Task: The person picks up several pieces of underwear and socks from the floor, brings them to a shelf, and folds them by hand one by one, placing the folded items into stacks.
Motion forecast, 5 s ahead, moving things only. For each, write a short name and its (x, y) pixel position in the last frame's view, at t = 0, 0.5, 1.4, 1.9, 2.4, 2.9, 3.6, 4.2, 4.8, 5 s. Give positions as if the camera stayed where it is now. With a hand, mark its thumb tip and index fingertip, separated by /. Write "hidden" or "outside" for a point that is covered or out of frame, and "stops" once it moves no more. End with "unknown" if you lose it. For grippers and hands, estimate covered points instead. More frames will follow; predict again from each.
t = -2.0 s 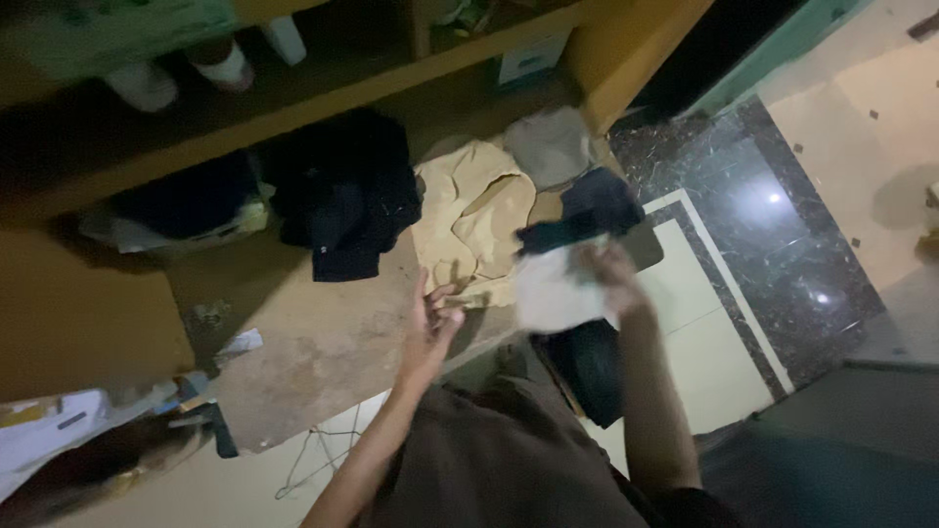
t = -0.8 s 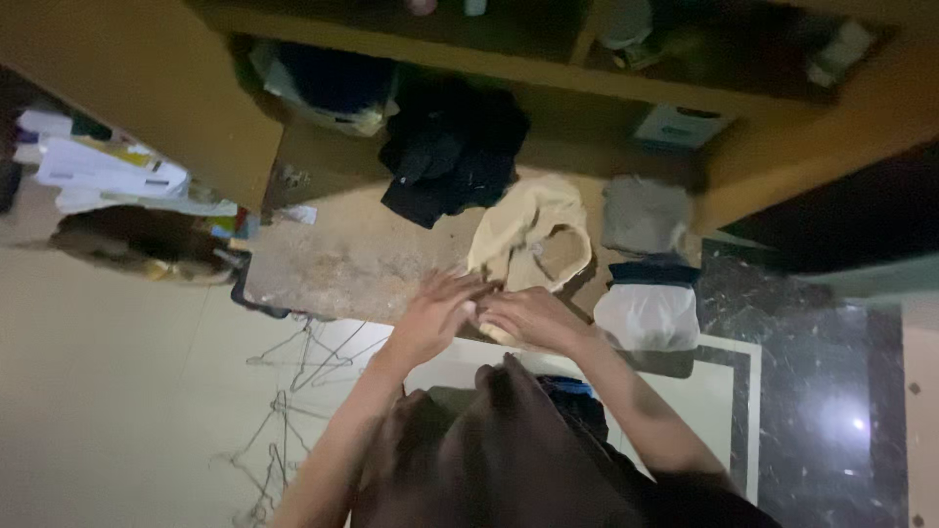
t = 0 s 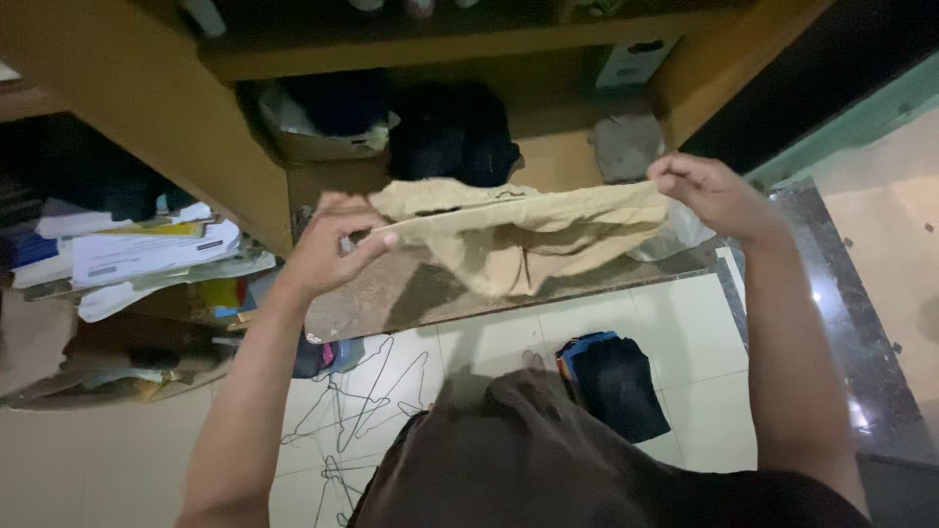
pale yellow briefs: (521, 235) (435, 326) (465, 242) (456, 247) (456, 263) (459, 266) (464, 284) (442, 286) (465, 276) (473, 272)
left hand: (397, 243)/(390, 243) (385, 284)/(340, 277) (415, 312)/(418, 298) (405, 309)/(407, 294) (490, 315)/(484, 282) (499, 311)/(486, 275) (488, 325)/(486, 293) (463, 322)/(458, 311) (475, 302)/(464, 289) (487, 311)/(489, 287)
right hand: (652, 186)/(642, 189) (521, 262)/(511, 264) (542, 281)/(539, 266) (551, 267)/(536, 258) (472, 222)/(489, 230) (482, 201)/(489, 190) (500, 322)/(504, 303) (470, 305)/(480, 301) (482, 319)/(473, 306) (507, 323)/(502, 307)

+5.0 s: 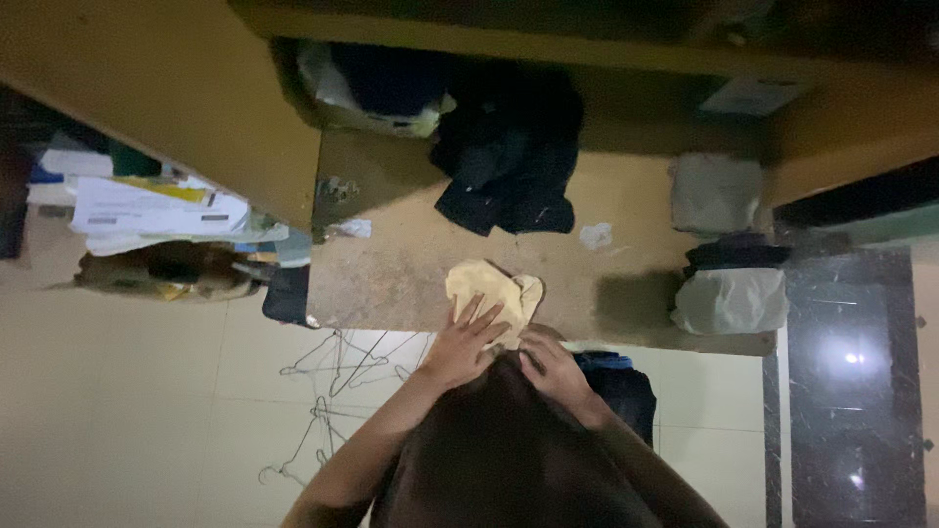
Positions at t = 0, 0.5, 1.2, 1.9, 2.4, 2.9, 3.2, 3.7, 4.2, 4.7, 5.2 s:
pale yellow briefs: (494, 298) (496, 305) (668, 337) (747, 264) (755, 256) (712, 255) (723, 272) (723, 272) (723, 272) hidden hidden
folded grey underwear: (716, 194) (716, 194) (716, 194) (716, 194) (716, 194) (716, 194) (702, 189) (766, 173) (712, 271) (722, 266) (722, 267)
left hand: (497, 350)/(506, 324) (491, 345)/(508, 330) (667, 327)/(653, 300) (709, 279)/(679, 259) (743, 269)/(701, 238) (701, 271)/(664, 239) (711, 290)/(722, 254) (707, 293)/(721, 252) (650, 266)/(649, 247) (600, 279)/(593, 262) (474, 278)/(466, 258)
right hand: (516, 363)/(516, 343) (506, 354)/(523, 296) (691, 339)/(718, 309) (742, 294)/(764, 270) (753, 277)/(800, 249) (719, 280)/(730, 248) (734, 182)/(758, 164) (785, 181)/(794, 171) (730, 270)/(774, 239) (699, 280)/(710, 243) (584, 248)/(586, 218)

